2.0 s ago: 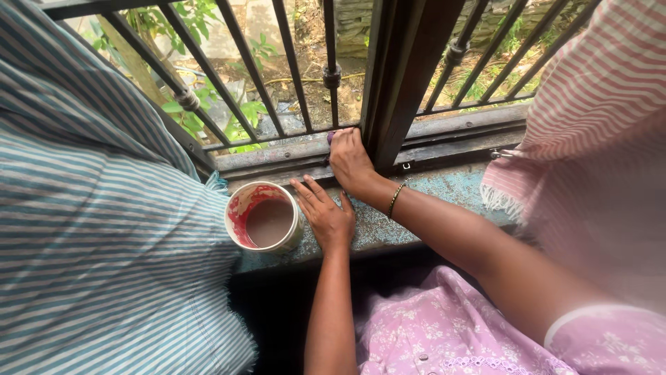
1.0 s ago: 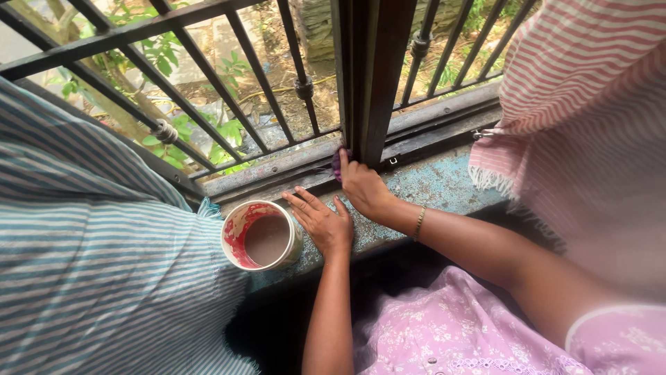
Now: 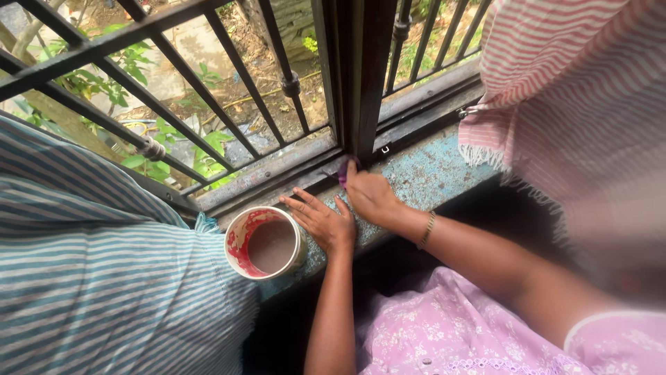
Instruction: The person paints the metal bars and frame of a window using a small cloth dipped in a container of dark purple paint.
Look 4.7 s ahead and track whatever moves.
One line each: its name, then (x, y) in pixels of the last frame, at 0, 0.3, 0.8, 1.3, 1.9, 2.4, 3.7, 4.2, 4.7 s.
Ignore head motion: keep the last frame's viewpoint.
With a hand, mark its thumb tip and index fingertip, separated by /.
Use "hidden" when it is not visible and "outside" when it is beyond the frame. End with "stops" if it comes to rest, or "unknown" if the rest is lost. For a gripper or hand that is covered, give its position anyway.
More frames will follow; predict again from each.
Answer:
purple cloth: (343, 173) (364, 192) (404, 179) (428, 167) (441, 135) (362, 202) (301, 215) (283, 225) (314, 211)
white plastic paint tub: (264, 243) (264, 243) (250, 247) (309, 235) (413, 167) (427, 154) (407, 168) stops
left hand: (336, 196)/(292, 189) (339, 198)/(303, 183) (295, 246)/(263, 239) (334, 253)/(324, 247) (441, 198)/(430, 182) (365, 207)/(346, 195) (321, 189)/(317, 181) (266, 209)/(261, 208) (333, 177)/(327, 170)
right hand: (350, 188)/(356, 169) (369, 205)/(367, 197) (422, 179)/(400, 172) (444, 168)/(422, 159) (452, 151)/(444, 126) (396, 199)/(385, 186) (409, 147)/(410, 143) (406, 144)/(406, 140) (404, 144)/(405, 141)

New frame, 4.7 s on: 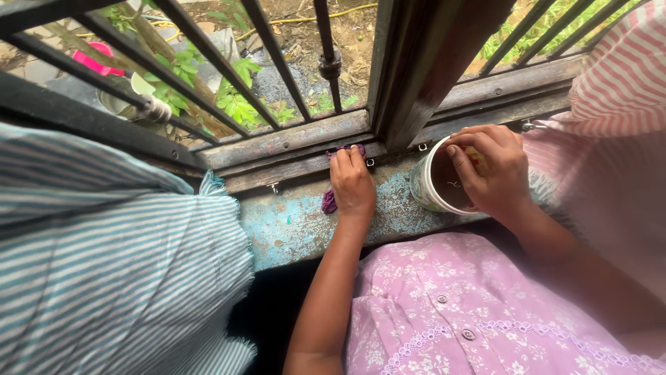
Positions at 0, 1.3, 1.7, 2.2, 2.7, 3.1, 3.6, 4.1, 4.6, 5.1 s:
purple cloth: (331, 192) (321, 198) (338, 190) (287, 171) (282, 175) (312, 164) (284, 182) (324, 167) (320, 176) (328, 157)
left hand: (357, 158)/(353, 149) (299, 182)/(295, 174) (357, 161)/(356, 147) (294, 172)/(292, 168) (257, 164)/(250, 150) (338, 141)/(339, 127) (254, 154)/(254, 148) (356, 132)/(355, 114) (347, 134)/(349, 117) (357, 137)/(359, 115)
right hand: (451, 148)/(452, 145) (452, 146)/(454, 141) (454, 144)/(455, 139) (453, 146)/(454, 140) (455, 148)/(457, 141) (455, 149)/(458, 140) (456, 146)/(459, 138) (458, 139)/(461, 132) (451, 139)/(455, 135) (450, 135)/(454, 132)

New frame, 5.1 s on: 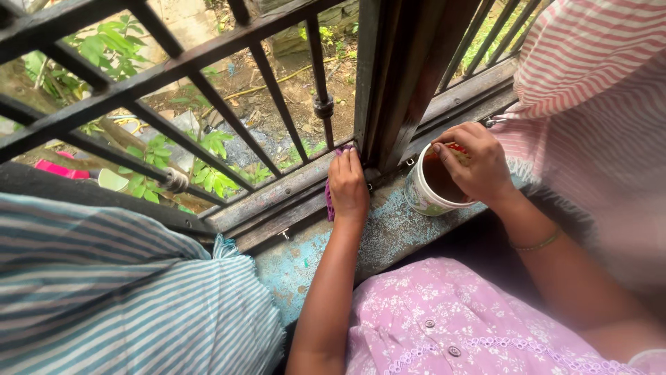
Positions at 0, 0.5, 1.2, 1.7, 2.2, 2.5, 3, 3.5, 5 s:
purple cloth: (330, 193) (335, 165) (314, 171) (307, 197) (372, 179) (377, 182) (369, 174) (368, 179) (328, 198)
left hand: (352, 168)/(349, 149) (348, 173)/(346, 155) (318, 180)/(317, 168) (323, 182)/(319, 170) (346, 157)/(340, 133) (351, 157)/(345, 130) (348, 168)/(345, 145) (344, 175)/(342, 150) (301, 183)/(293, 157)
right hand: (436, 147)/(439, 143) (436, 146)/(439, 143) (438, 145)/(440, 141) (439, 148)/(440, 143) (438, 159)/(441, 152) (436, 160)/(439, 155) (438, 156)/(441, 151) (439, 153)/(441, 149) (443, 149)/(444, 144)

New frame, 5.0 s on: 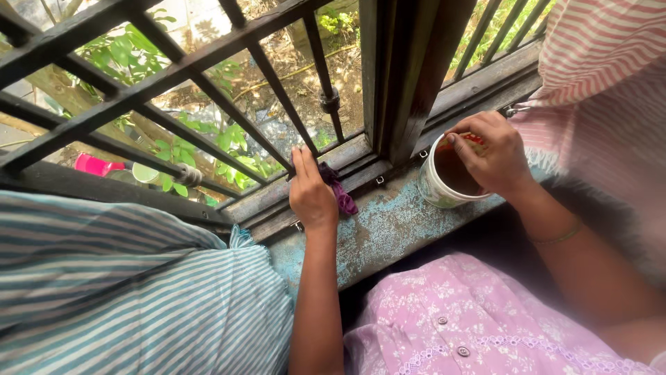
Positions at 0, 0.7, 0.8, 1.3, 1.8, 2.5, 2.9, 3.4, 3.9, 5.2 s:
purple cloth: (337, 191) (306, 195) (308, 195) (294, 210) (287, 211) (285, 193) (304, 203) (300, 178) (350, 155) (308, 200)
left hand: (310, 176)/(302, 150) (287, 186)/(272, 166) (290, 193)/(278, 170) (264, 201)/(247, 184) (264, 213)/(250, 198) (289, 208)/(274, 193) (328, 180)/(320, 161) (300, 188)/(296, 172) (361, 159)/(358, 141) (331, 170)/(327, 160)

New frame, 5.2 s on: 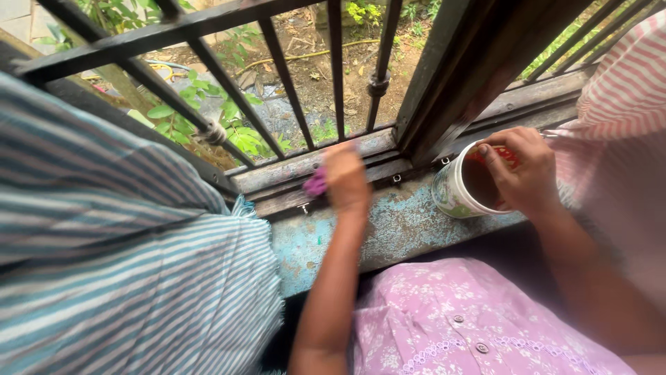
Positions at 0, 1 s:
purple cloth: (319, 180) (369, 143)
left hand: (350, 156)/(348, 145) (369, 155)/(367, 142)

